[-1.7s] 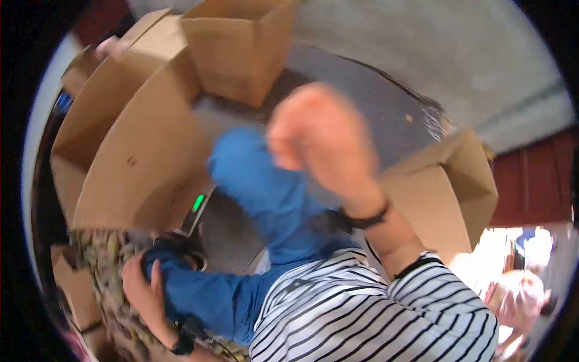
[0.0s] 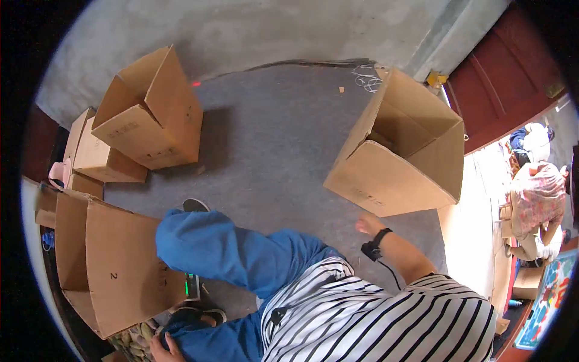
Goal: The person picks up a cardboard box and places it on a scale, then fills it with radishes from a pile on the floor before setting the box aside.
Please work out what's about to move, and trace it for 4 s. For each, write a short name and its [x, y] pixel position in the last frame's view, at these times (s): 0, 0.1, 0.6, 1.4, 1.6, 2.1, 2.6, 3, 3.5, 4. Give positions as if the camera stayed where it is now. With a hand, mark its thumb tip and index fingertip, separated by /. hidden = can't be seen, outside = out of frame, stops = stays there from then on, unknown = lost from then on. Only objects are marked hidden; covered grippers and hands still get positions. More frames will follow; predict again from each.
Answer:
open cardboard box marked 2: [113, 267] [113, 267] [113, 267] [113, 267] [113, 267] [113, 267] [113, 267] [113, 267] [114, 262] [116, 253]
plain open cardboard box: [398, 149] [398, 149] [398, 140] [359, 133] stops
left hand: [167, 333]/[157, 333] [167, 332]/[157, 332] [166, 329]/[153, 323] [169, 346]/[161, 348] [174, 356]/[167, 358] outside [92, 333]/[103, 332] [89, 330]/[98, 328] [99, 331]/[96, 327] [103, 332]/[99, 328]
right hand: [358, 214]/[356, 216] [371, 211]/[368, 212] [384, 196]/[383, 194] [321, 147]/[319, 151] [262, 177]/[262, 180] [179, 209]/[189, 210] outside [69, 288]/[94, 290] [68, 219]/[76, 212] [86, 198]/[91, 189]

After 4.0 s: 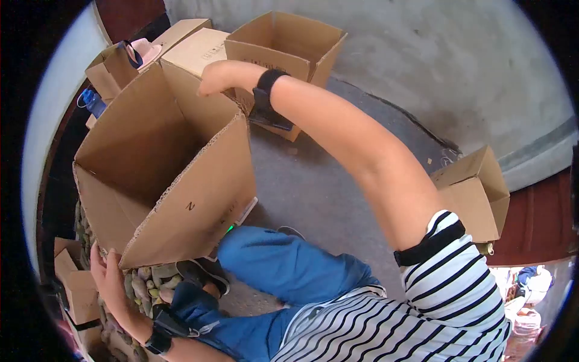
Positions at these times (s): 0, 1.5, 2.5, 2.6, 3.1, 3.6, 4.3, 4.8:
open cardboard box marked 2: [167, 167] [403, 182] stops
open cardboard box with printed symbols: [285, 59] [285, 59] [311, 125] [307, 125] [256, 111] [175, 148] [178, 140] [178, 140]
left hand: [109, 249]/[101, 237] [238, 257]/[227, 230] [196, 321]/[174, 316] [200, 321]/[178, 316] [245, 329]/[228, 322] [274, 335]/[261, 329] outside outside
right hand: [205, 94]/[213, 91] [383, 88]/[381, 83] [333, 147]/[331, 138] [319, 152]/[316, 142] [302, 151]/[300, 137] [178, 202]/[169, 179] [245, 196]/[230, 178] [256, 217]/[258, 205]

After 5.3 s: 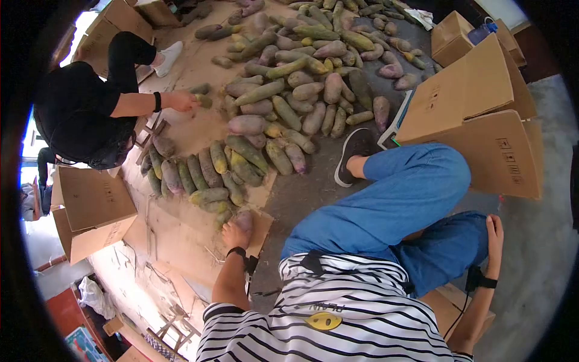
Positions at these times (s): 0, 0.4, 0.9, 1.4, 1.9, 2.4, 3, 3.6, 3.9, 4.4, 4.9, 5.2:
open cardboard box with printed symbols: [475, 118] [475, 118] [473, 121] [479, 137] [500, 138] [471, 124] [465, 129] [471, 142] [470, 142] [467, 145] [461, 149] [462, 144]
plump purple radish: [242, 220] [246, 222] [314, 139] hidden hidden hidden hidden hidden hidden hidden hidden hidden
purple-green radish: [247, 124] [247, 124] [247, 124] [247, 124] [247, 124] [247, 124] [247, 124] [255, 120] [294, 130] hidden hidden hidden
left hand: [249, 231]/[232, 226] [254, 229]/[237, 227] [329, 158]/[306, 138] [546, 136]/[547, 102] [537, 146]/[541, 134] [411, 154]/[401, 155] [269, 129]/[268, 119] [264, 134]/[266, 116] [309, 138]/[294, 122] [552, 109]/[542, 83] [405, 107]/[399, 90] [307, 175]/[293, 164]
right hand: [490, 219]/[488, 219] [497, 226]/[498, 223] [520, 156]/[530, 148] [519, 166]/[529, 161] [520, 165]/[529, 162] [518, 163]/[525, 165] [520, 160]/[527, 161] [522, 171]/[531, 171] [518, 161]/[528, 162] stops

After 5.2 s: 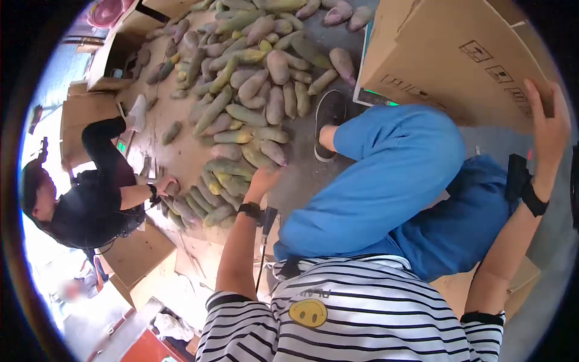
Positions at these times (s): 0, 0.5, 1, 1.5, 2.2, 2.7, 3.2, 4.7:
open cardboard box with printed symbols: [457, 63] [440, 54] [451, 55] [476, 55] [446, 48] [439, 37] [441, 40] [449, 30]
olive green radish: [258, 158] [258, 158] [257, 155] outside hidden hidden hidden hidden
dark green radish: [231, 167] [231, 167] [231, 167] [227, 167] [223, 167] [223, 167] [258, 165] hidden
left hand: [282, 172]/[268, 165] [266, 158]/[262, 166] [267, 156]/[265, 164] outside [240, 161]/[229, 164] [231, 161]/[218, 175] [269, 172]/[244, 168] [274, 181]/[267, 174]
right hand: [529, 82]/[543, 80] [518, 76]/[539, 74] [535, 98]/[549, 84] [528, 83]/[543, 86] [531, 85]/[544, 84] [537, 86]/[549, 84] [539, 88]/[552, 86] [534, 84]/[545, 86]

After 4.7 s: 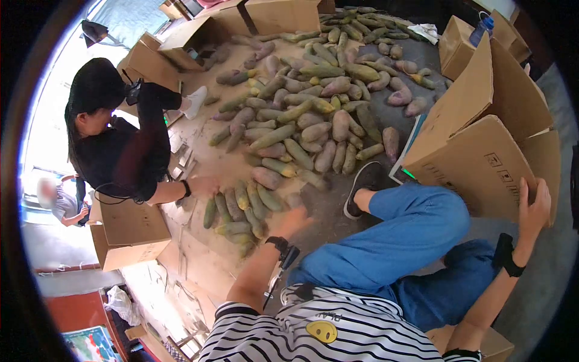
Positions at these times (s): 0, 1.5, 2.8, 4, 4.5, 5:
open cardboard box with printed symbols: [479, 140] [471, 150] [509, 153] [472, 150] [471, 151] [486, 149]
short green radish: [271, 198] [308, 186] hidden hidden hidden hidden
grey-green radish: [312, 178] [312, 178] [312, 178] [312, 178] [320, 176] [318, 188]
tapered pale green radish: [299, 154] [299, 154] [299, 154] [285, 151] [298, 154] [298, 154]
left hand: [309, 217]/[303, 209] [309, 199]/[302, 198] [496, 163]/[503, 139] [301, 157]/[297, 162] [329, 169]/[323, 173] [321, 197]/[317, 201]

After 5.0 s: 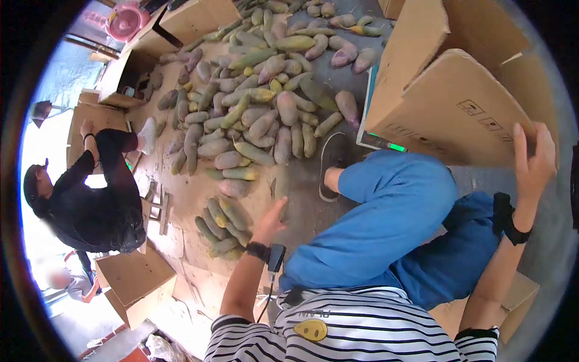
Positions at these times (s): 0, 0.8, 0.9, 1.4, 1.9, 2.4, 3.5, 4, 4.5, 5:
open cardboard box with printed symbols: [457, 91] [476, 108] [470, 104] [438, 94] [430, 89] [430, 89] [427, 80] [426, 86] [436, 87] [439, 87]
grey-green radish: [281, 186] [532, 98] hidden hidden hidden hidden hidden hidden hidden hidden
yellow-tipped green radish: [223, 246] [223, 246] [223, 246] [223, 246] [223, 246] [224, 247] [249, 219] [299, 117] stops
slender green radish: [239, 234] [239, 234] [239, 234] [239, 234] [239, 234] [239, 234] [257, 226] [245, 215] stops
left hand: [285, 196]/[286, 198] [519, 80]/[507, 42] [516, 94]/[512, 60] [274, 207]/[264, 197] [224, 246]/[223, 252] [216, 243]/[223, 244] [244, 220]/[247, 221] [220, 202]/[206, 201] [222, 224]/[213, 229] [228, 225]/[228, 233]
right hand: [522, 126]/[532, 123] [518, 131]/[530, 128] [519, 130]/[531, 127] [519, 122]/[527, 123] [530, 119]/[536, 111] [535, 115]/[538, 111] [531, 123]/[537, 120] [531, 119]/[534, 118] [537, 120]/[540, 116] [540, 124]/[547, 117]

